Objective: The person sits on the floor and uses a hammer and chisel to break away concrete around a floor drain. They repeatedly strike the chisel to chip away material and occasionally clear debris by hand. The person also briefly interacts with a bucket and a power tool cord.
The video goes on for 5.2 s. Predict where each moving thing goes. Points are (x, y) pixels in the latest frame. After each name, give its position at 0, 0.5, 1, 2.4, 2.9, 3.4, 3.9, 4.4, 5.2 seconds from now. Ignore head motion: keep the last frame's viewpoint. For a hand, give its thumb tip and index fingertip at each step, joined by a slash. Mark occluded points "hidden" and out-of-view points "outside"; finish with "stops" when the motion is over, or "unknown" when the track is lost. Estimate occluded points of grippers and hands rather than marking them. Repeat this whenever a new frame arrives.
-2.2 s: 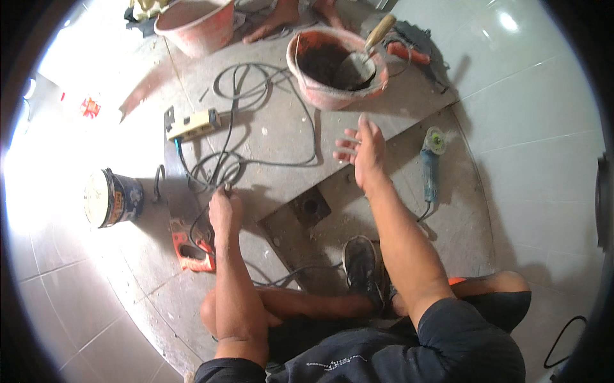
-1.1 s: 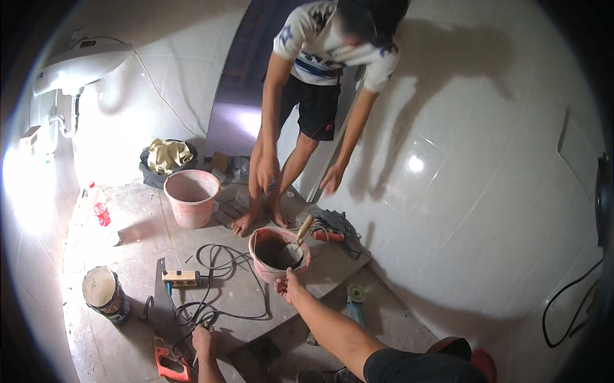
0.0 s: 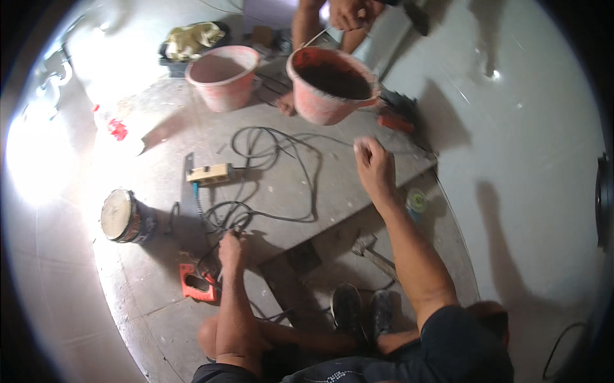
wooden-handled hatchet hammer: (374, 257) (374, 257) (374, 257) (414, 263) (442, 274) (442, 271) (418, 283) (374, 254) (371, 255)
steel chisel: (223, 271) (233, 265) (242, 230) (299, 330) hidden (156, 245) (321, 280) (243, 227) (242, 227)
left hand: (243, 234)/(236, 234) (247, 235)/(242, 237) (247, 230)/(243, 234) (336, 317)/(338, 322) unknown
right hand: (358, 146)/(360, 146) (254, 242)/(245, 219) (331, 225)/(342, 224) (397, 245)/(396, 251) (432, 243)/(423, 251) (433, 241)/(426, 250) (414, 271)/(406, 274) (373, 262)/(377, 248) (295, 266)/(294, 250)

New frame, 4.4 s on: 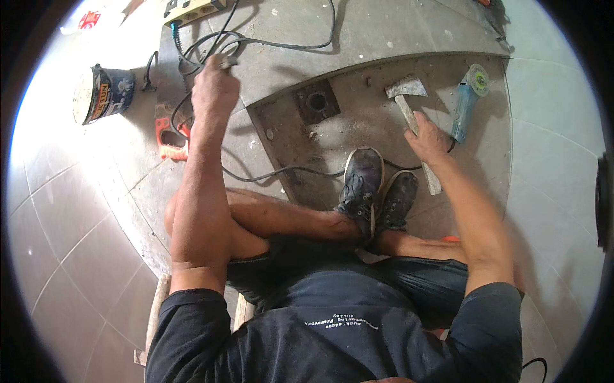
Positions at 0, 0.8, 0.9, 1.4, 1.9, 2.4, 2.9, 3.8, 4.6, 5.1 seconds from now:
left hand: (228, 68)/(225, 57) (233, 69)/(214, 57) (234, 69)/(215, 57) (232, 69)/(214, 58) (233, 67)/(215, 55) (230, 70)/(212, 57) (233, 67)/(214, 57) (231, 66)/(210, 51) (231, 64)/(210, 54) (233, 64)/(206, 51)
right hand: (408, 131)/(417, 115) (304, 114)/(305, 92) (305, 118)/(305, 97) (310, 144)/(310, 126) (318, 129)/(319, 112) (304, 144)/(306, 130) (333, 125)/(333, 124) (334, 126)/(335, 113) (331, 119)/(331, 120) (309, 133)/(310, 125)

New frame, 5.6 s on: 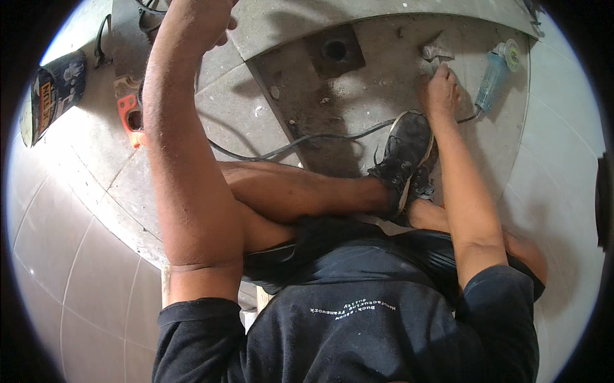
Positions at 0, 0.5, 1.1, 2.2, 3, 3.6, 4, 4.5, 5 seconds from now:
wooden-handled hatchet hammer: (437, 61) (464, 115) (459, 150) (424, 128) (429, 123) (448, 65) (457, 87) stops
steel chisel: hidden (397, 90) (392, 78) (390, 58) (384, 51) (175, 9) (146, 71) (139, 82) (152, 67)
left hand: outside (416, 103)/(400, 84) (391, 81)/(392, 71) (394, 64)/(393, 53) (380, 56)/(379, 48) (173, 14)/(172, 1) (183, 20)/(174, 14) (180, 24)/(170, 17) (185, 24)/(176, 18)
right hand: (428, 75)/(442, 65) (461, 85)/(458, 91) (457, 118)/(449, 112) (428, 107)/(419, 116) (424, 91)/(425, 93) (447, 76)/(455, 66) (342, 84)/(347, 67) (320, 81)/(324, 79) (307, 92)/(310, 83)

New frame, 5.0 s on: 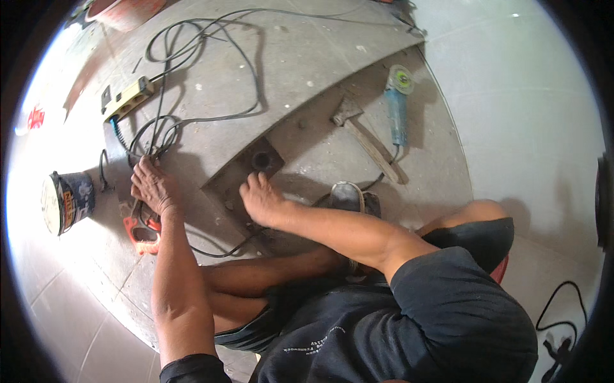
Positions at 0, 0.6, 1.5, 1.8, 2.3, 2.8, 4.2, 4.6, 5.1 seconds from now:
left hand: (155, 163)/(148, 158) (138, 161)/(123, 146) (173, 153)/(176, 159) (287, 177)/(283, 169) (290, 214)/(290, 202) (285, 220)/(283, 213) (110, 274)/(107, 264) (191, 285)/(182, 284) (310, 348)/(313, 343)
right hand: (250, 198)/(251, 191) (447, 203)/(452, 202) (490, 208)/(493, 204) (484, 190)/(489, 194) (465, 170)/(469, 146) (464, 182)/(470, 161) (483, 188)/(485, 174) (450, 129)/(454, 130) (392, 109)/(395, 109)

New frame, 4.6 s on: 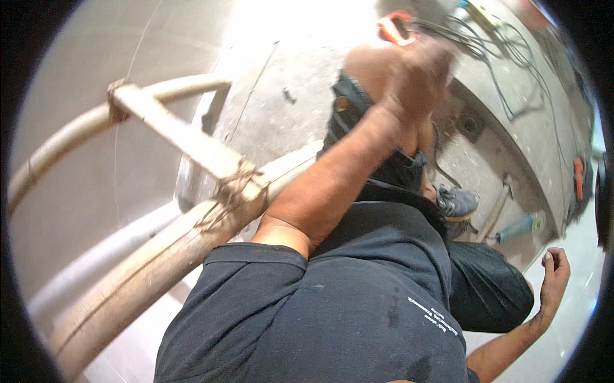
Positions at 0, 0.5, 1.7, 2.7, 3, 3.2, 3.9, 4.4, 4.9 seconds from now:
left hand: (439, 71)/(444, 64) (297, 221)/(301, 223) (307, 208)/(301, 205) (464, 139)/(458, 123) (460, 118)/(452, 109) (446, 113)/(440, 106) (442, 101)/(438, 99) (447, 103)/(441, 99) (440, 103)/(433, 98)
right hand: (550, 251)/(548, 256) (531, 217)/(531, 220) (531, 210)/(531, 209) (532, 222)/(532, 219) (530, 231)/(531, 229) (529, 234)/(528, 235) (528, 238)/(530, 237) (526, 241)/(528, 236) (537, 235)/(544, 225)

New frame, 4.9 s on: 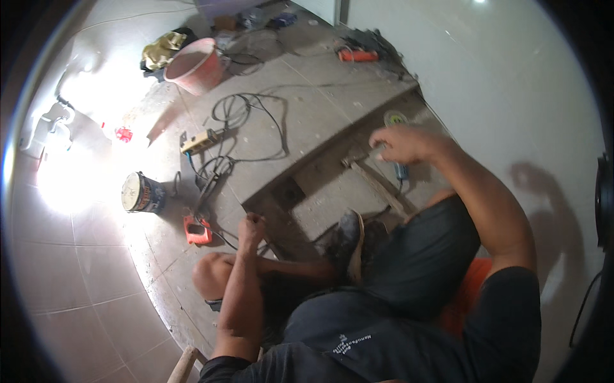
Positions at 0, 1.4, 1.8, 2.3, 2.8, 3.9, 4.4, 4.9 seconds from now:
small brown cardboard box: (224, 23) (224, 23) (224, 23) (224, 23) (224, 23) (219, 32) (229, 27) (296, 20)
left hand: (263, 218)/(260, 221) (306, 99)/(296, 90) (270, 96)/(262, 91) (279, 97)/(269, 90) (283, 100)/(272, 91) (291, 108)/(279, 102) (291, 107)/(279, 101) (285, 105)/(274, 97)
right hand: (379, 158)/(374, 143) (360, 82)/(361, 71) (350, 87)/(355, 77) (359, 97)/(362, 85) (363, 94)/(366, 91) (216, 45)/(217, 41) (234, 41)/(233, 34) (296, 28)/(298, 23)

